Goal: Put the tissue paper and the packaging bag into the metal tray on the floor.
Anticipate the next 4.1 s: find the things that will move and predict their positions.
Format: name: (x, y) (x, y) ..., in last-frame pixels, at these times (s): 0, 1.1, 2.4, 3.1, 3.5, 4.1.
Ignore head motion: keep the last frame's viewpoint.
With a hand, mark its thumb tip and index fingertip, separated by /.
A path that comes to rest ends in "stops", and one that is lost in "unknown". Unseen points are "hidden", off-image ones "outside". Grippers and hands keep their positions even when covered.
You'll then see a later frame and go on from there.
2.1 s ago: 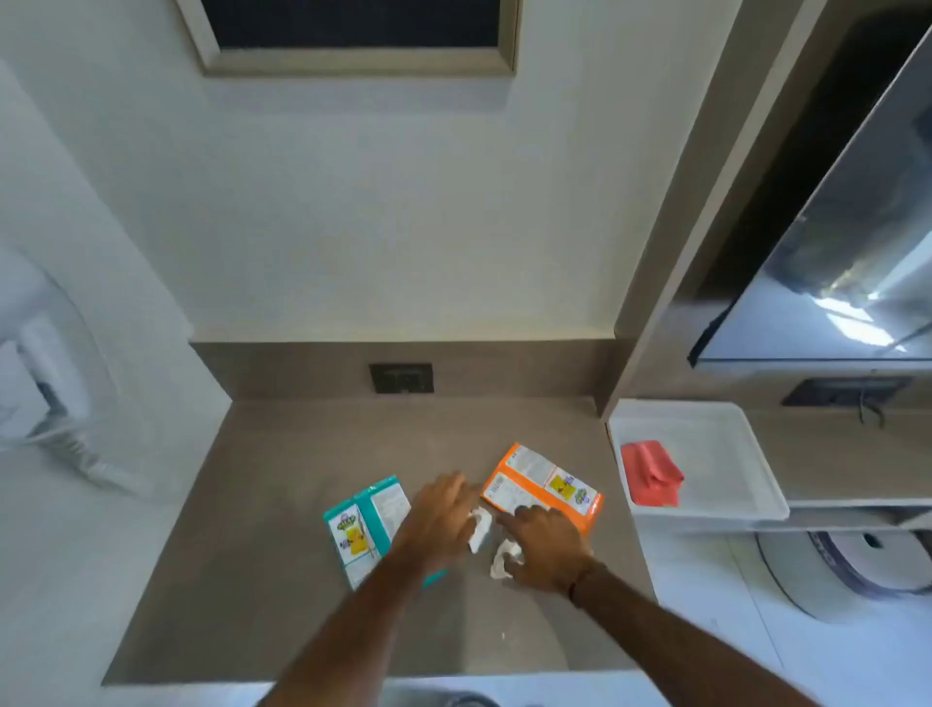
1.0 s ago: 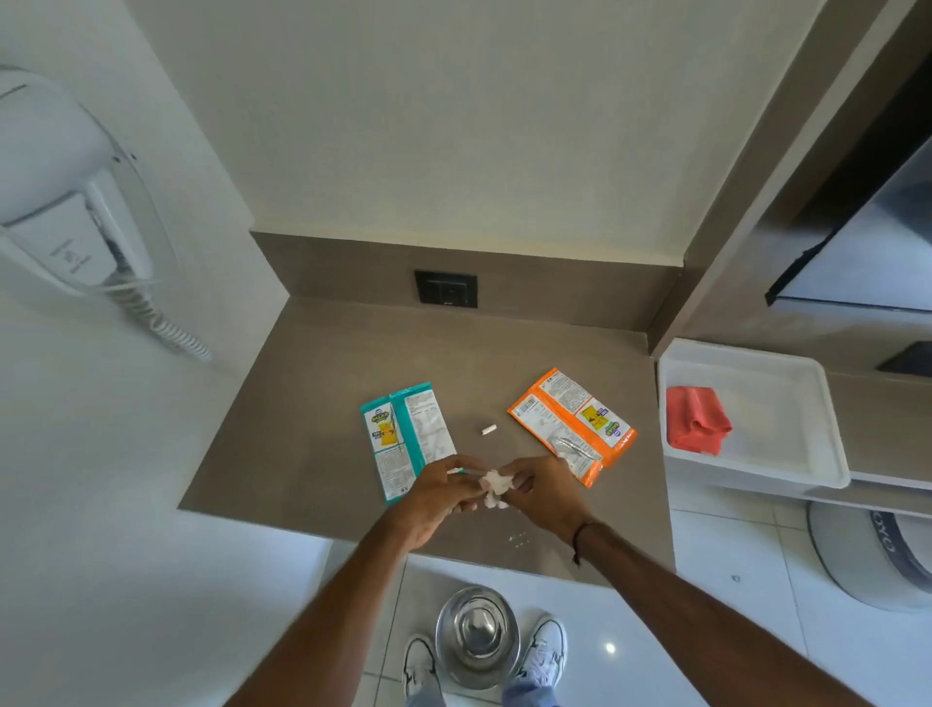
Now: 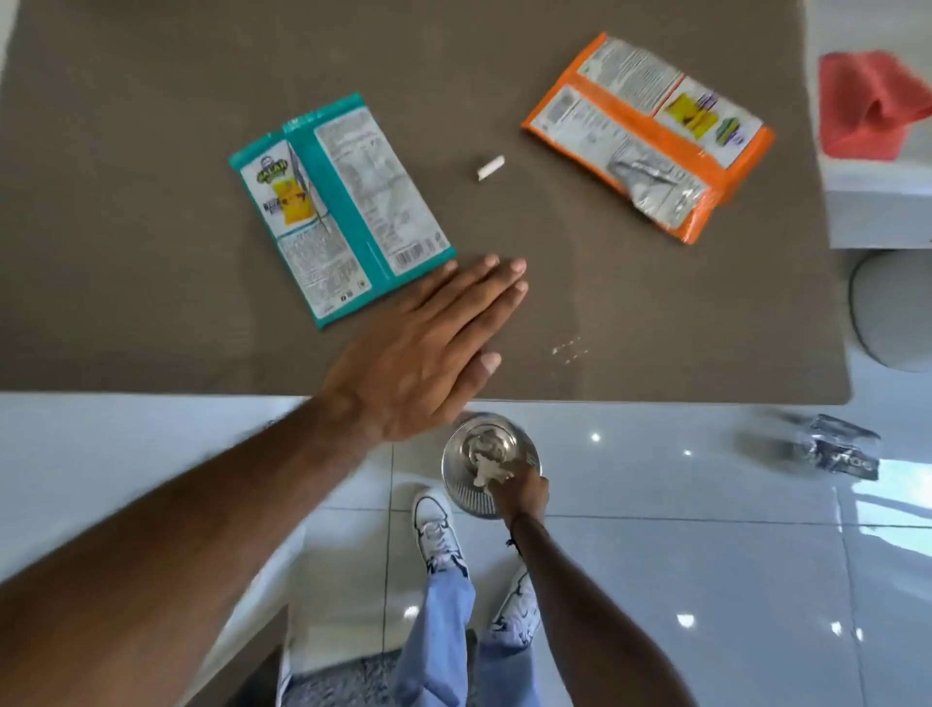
teal snack bag: (342, 208) (345, 195) (617, 123) (696, 8) outside (770, 73)
orange snack bag: (648, 137) (648, 137) (648, 137) (772, 100) outside outside
left hand: (491, 348)/(510, 276) (329, 263)/(321, 249) (614, 134)/(586, 141) (676, 5)/(681, 3) outside (571, 54)/(601, 1)
right hand: (492, 483)/(502, 466) (443, 246)/(443, 237) (700, 74)/(714, 41) outside outside outside

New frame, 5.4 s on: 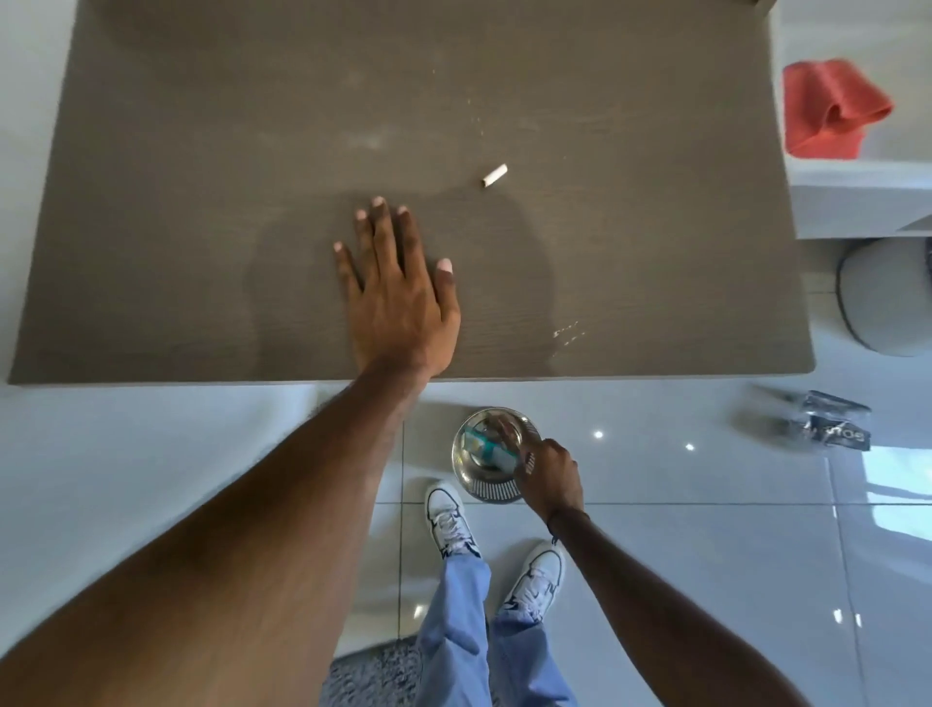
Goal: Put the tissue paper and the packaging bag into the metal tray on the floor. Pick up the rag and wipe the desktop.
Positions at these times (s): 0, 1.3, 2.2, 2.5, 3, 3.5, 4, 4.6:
small white paper roll: (495, 175) (524, 457) hidden hidden hidden hidden hidden hidden
red rag: (832, 108) (832, 108) (832, 108) (832, 108) (829, 111) (813, 80) (713, 168) (686, 190)
left hand: (436, 261)/(392, 214) (433, 264)/(391, 219) (599, 152)/(557, 119) (774, 68)/(749, 53) (807, 96)/(797, 61) (792, 41)/(759, 22) (647, 210)/(646, 183) (502, 465)/(507, 448)
right hand: (521, 463)/(519, 446) (525, 458)/(515, 440) (791, 152)/(788, 153) (914, 71)/(922, 68) (853, 95)/(842, 108) (859, 36)/(840, 68) (746, 237)/(769, 223) (552, 468)/(562, 459)

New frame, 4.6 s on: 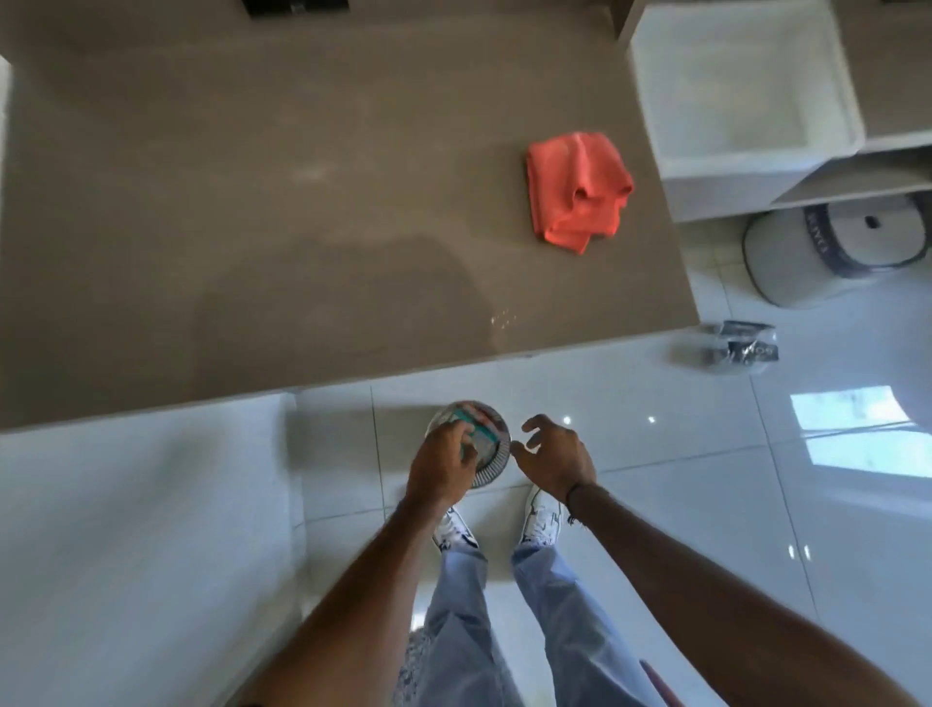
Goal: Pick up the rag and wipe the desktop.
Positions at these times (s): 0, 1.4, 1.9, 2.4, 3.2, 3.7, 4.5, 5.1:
red rag: (578, 189) (578, 189) (572, 167) (549, 132) (406, 132) (409, 254) (403, 458) (497, 225)
round perforated metal bin: (472, 443) (473, 477) (451, 421) (471, 414) (453, 410) (450, 427) (410, 466) (415, 450)
left hand: (469, 443)/(471, 428) (431, 505)/(440, 496) (408, 430)/(406, 432) (413, 418)/(414, 417) (405, 402)/(409, 407) (404, 434)/(408, 429) (380, 482)/(379, 474) (364, 477)/(369, 462)
right hand: (512, 439)/(521, 430) (536, 431)/(542, 421) (563, 235)/(574, 135) (521, 180)/(555, 103) (420, 163)/(393, 105) (413, 293)/(387, 233) (389, 455)/(381, 432) (460, 258)/(485, 202)

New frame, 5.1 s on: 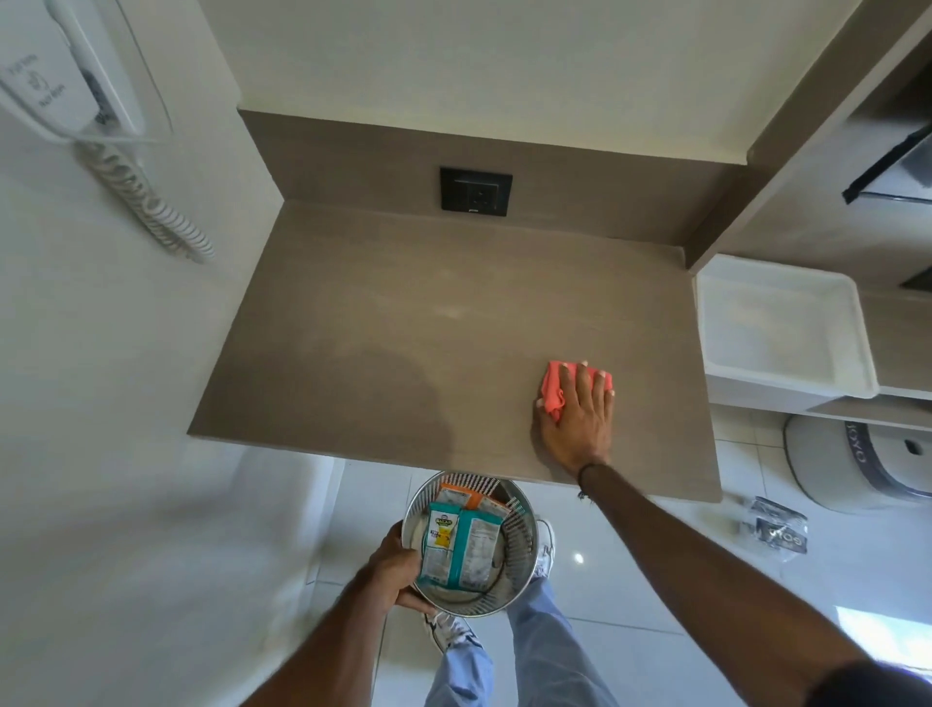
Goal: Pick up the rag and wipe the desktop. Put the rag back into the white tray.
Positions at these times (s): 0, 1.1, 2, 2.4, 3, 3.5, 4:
red rag: (574, 388) (494, 492) (606, 425) (606, 425) (606, 425) (606, 425) (629, 404)
round perforated metal bin: (470, 542) (462, 535) (509, 571) (502, 561) (492, 559) (494, 566) (494, 566)
left hand: (425, 552)/(431, 541) (423, 541)/(429, 537) (473, 572)/(481, 560) (478, 574)/(476, 554) (465, 601)/(463, 581) (499, 514)/(514, 506) (591, 415)/(599, 395)
right hand: (544, 406)/(569, 371) (497, 464)/(491, 466) (559, 581)/(562, 565) (547, 571)/(539, 565) (528, 579)/(528, 569) (572, 520)/(559, 519) (632, 418)/(662, 398)

